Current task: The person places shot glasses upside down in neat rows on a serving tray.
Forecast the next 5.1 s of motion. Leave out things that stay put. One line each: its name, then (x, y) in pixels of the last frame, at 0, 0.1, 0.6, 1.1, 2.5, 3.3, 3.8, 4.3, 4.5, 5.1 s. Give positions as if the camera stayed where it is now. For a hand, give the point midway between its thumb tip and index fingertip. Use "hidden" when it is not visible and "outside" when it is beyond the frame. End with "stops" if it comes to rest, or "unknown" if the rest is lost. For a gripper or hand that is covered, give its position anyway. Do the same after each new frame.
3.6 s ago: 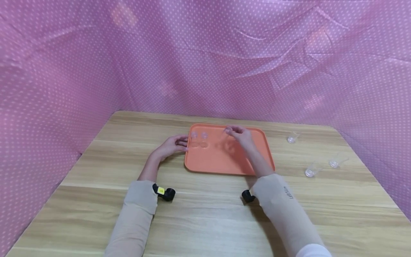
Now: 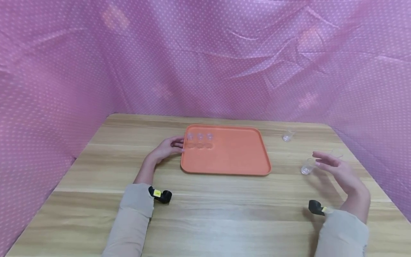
clear shot glass: (308, 168) (308, 168) (307, 167) (307, 168) (305, 151) (282, 144) (266, 141) (250, 135) (245, 134) (234, 135)
right hand: (313, 160) (311, 161) (304, 167) (302, 173) (298, 153) (275, 145) (259, 143) (245, 138) (239, 137) (229, 138)

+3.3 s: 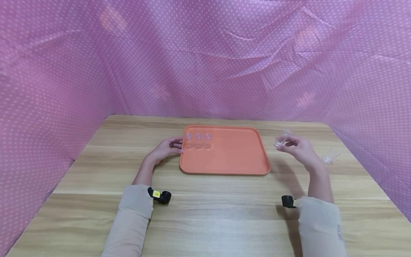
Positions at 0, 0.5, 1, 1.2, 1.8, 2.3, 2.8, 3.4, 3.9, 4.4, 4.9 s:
clear shot glass: (280, 143) (264, 140) (248, 135) (243, 134) (233, 135) (229, 134) (229, 133) (228, 132) (223, 136) (219, 140) (218, 141)
right hand: (273, 145) (257, 142) (243, 137) (238, 136) (228, 138) (225, 138) (227, 136) (228, 131) (221, 132) (216, 134) (214, 135)

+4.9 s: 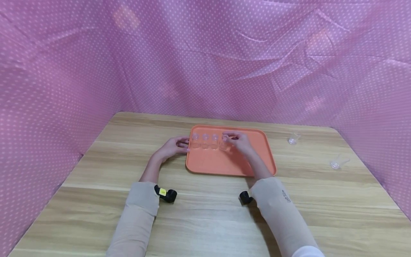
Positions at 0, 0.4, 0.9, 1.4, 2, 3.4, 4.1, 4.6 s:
right hand: (221, 136) (220, 136) (234, 129) (273, 123) (329, 135) (333, 165) (332, 163) (326, 160)

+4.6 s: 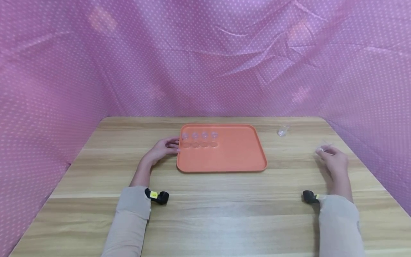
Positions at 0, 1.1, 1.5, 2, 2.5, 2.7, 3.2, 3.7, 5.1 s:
clear shot glass: (322, 148) (297, 129) (276, 130) (260, 129) (245, 131) (242, 131) (239, 130) (236, 130) (224, 141)
right hand: (314, 149) (290, 131) (269, 131) (254, 132) (240, 133) (238, 134) (237, 135) (238, 129) (222, 134)

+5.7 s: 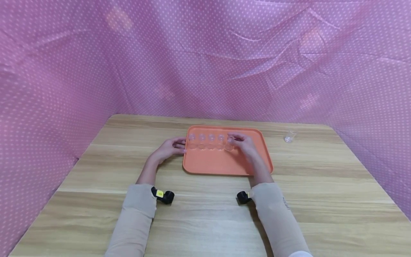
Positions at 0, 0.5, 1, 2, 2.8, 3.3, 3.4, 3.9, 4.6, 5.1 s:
clear shot glass: (290, 137) (290, 137) (290, 137) (290, 137) (290, 138) (290, 139) (290, 139) (290, 139) (289, 134) (277, 127)
right hand: (226, 137) (226, 137) (242, 127) (297, 125) (288, 133) (286, 136) (286, 137) (284, 141) (283, 135) (270, 128)

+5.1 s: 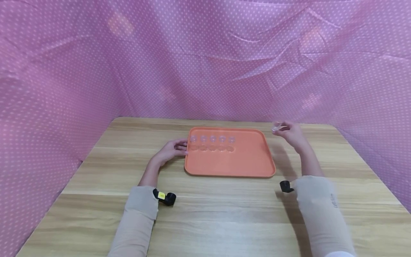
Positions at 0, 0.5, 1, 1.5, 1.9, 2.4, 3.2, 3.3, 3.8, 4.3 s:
clear shot glass: (277, 128) (260, 127) (251, 132) (249, 133) (251, 134) (253, 135) (251, 135) (249, 136) (243, 143) hidden
right hand: (271, 129) (253, 130) (246, 134) (244, 135) (246, 137) (251, 135) (249, 131) (247, 133) (241, 137) unknown

